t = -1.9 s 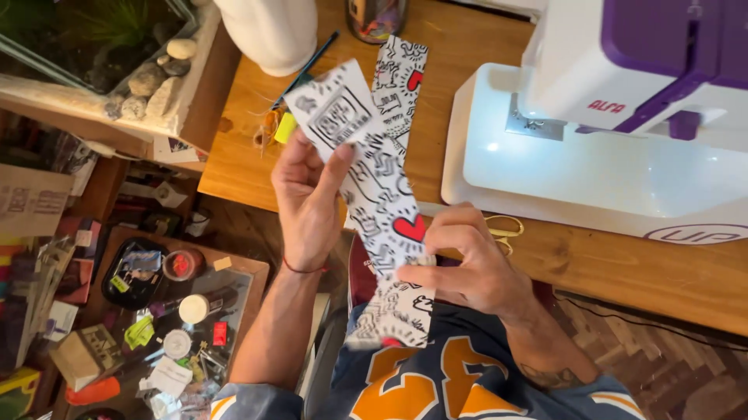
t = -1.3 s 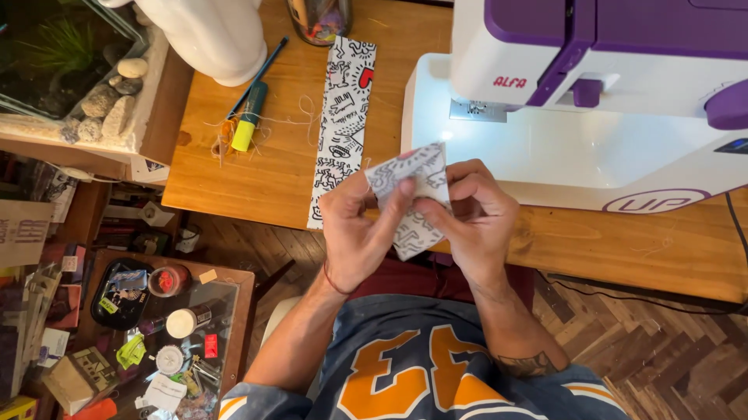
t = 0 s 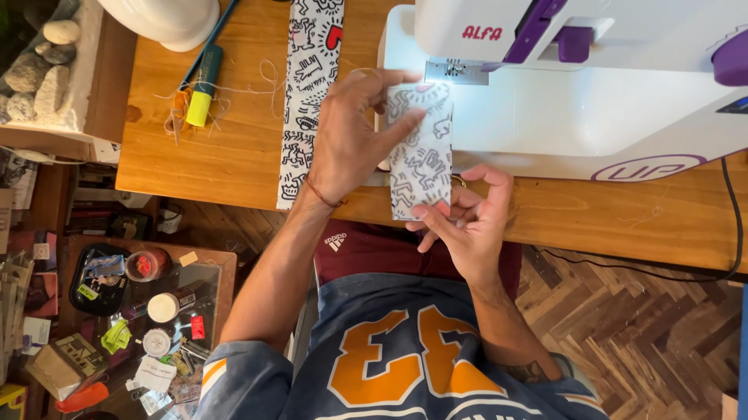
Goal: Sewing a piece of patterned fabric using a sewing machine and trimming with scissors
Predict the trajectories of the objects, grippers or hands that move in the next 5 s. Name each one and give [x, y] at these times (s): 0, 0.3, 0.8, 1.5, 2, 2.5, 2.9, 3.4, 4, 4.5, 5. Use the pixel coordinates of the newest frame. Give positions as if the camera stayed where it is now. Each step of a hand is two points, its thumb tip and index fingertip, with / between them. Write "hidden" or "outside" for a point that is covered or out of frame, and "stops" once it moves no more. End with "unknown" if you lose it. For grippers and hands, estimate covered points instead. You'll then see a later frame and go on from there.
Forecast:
white doodle-patterned fabric strip: [421, 152] [428, 152] [435, 154] [439, 142] [438, 135] [441, 131] [436, 133] [435, 132] [435, 129] stops
left hand: [420, 113]/[412, 79] [433, 115]/[416, 61] [443, 125]/[439, 106] [449, 148]/[448, 99] [443, 136]/[444, 91] [445, 134]/[448, 87] [447, 136]/[446, 88] [446, 141]/[447, 87] [447, 140]/[447, 87] [448, 141]/[449, 86] [450, 135]/[451, 83]
right hand: [419, 209]/[464, 184] [425, 205]/[467, 179] [425, 203]/[462, 176] [414, 199]/[450, 172] [417, 185]/[453, 157] [414, 181]/[453, 155] [414, 190]/[467, 163] [402, 187]/[452, 170] [442, 184]/[473, 158] [488, 102]/[486, 98] [448, 142]/[458, 118]

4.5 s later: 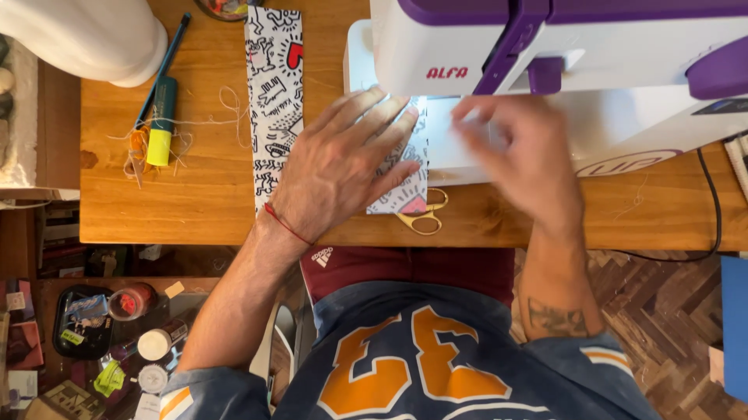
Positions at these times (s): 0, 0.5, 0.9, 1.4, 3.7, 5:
right hand: [455, 125]/[453, 119] [419, 168]/[426, 144] [475, 49]/[483, 25] [446, 32]/[459, 11] [716, 151]/[720, 173] [688, 82]/outside

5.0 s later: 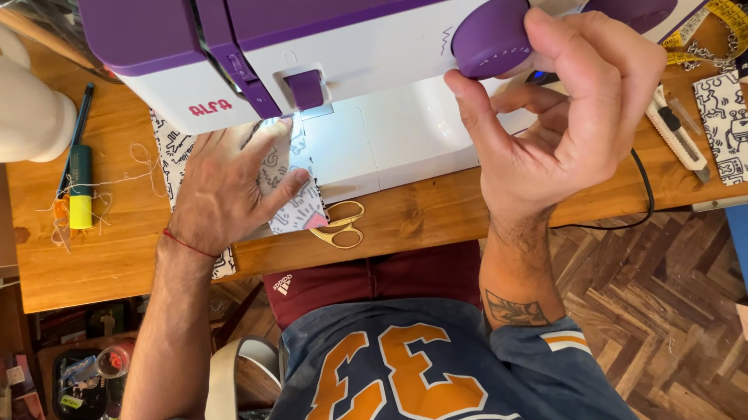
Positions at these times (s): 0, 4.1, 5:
left hand: [303, 173]/[286, 125] [293, 175]/[274, 134] [291, 173]/[275, 137]
right hand: [454, 58]/[537, 25] [556, 193]/[587, 152] [335, 115]/[342, 102]

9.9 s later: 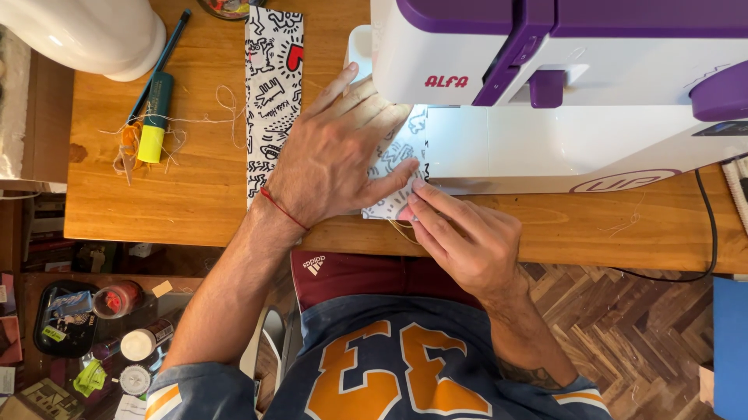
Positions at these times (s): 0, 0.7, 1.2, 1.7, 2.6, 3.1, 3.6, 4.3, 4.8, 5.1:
left hand: [418, 159]/[406, 112] [405, 221]/[392, 157] [397, 200]/[401, 194] [400, 198]/[401, 191] [392, 201]/[395, 195] [391, 207]/[399, 198] [408, 180]/[403, 150] [418, 174]/[399, 123] stops
right hand: [411, 207]/[413, 201] [410, 204]/[419, 201] [439, 190]/[446, 182] [485, 85]/[489, 53] [474, 92]/[492, 69] [439, 160]/[453, 134] [409, 209]/[408, 208] [405, 213]/[411, 210] [411, 206]/[412, 206] [414, 203]/[412, 202]

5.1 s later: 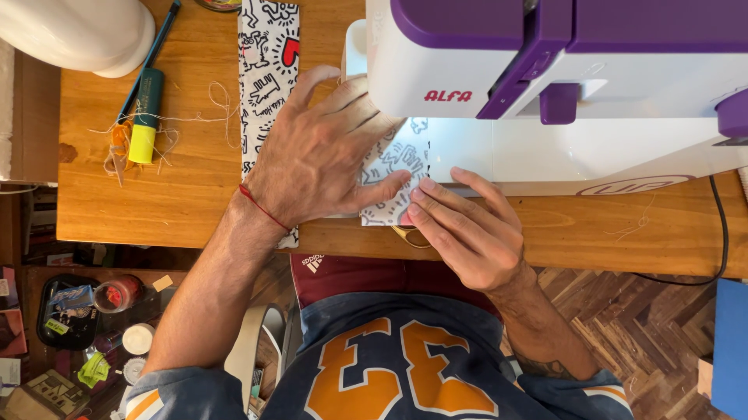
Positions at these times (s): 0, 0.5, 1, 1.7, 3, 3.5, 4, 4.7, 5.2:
white doodle-patterned fabric strip: [397, 155] [397, 156] [396, 153] [393, 149] [394, 144] [394, 135] stops
left hand: [415, 174]/[395, 120] [403, 125]/[381, 75] [389, 106]/[376, 80] [405, 101]/[378, 95] [421, 81]/[390, 57] [391, 56]/[376, 55] [396, 210]/[397, 188] [375, 216]/[385, 202] [379, 207]/[399, 201]
right hand: [412, 209]/[410, 208] [404, 204]/[411, 205] [408, 205]/[411, 206] [401, 207]/[409, 210] [408, 198]/[409, 203] [411, 187]/[408, 196] [406, 185]/[411, 196] [413, 188]/[410, 197] [414, 189]/[414, 199]

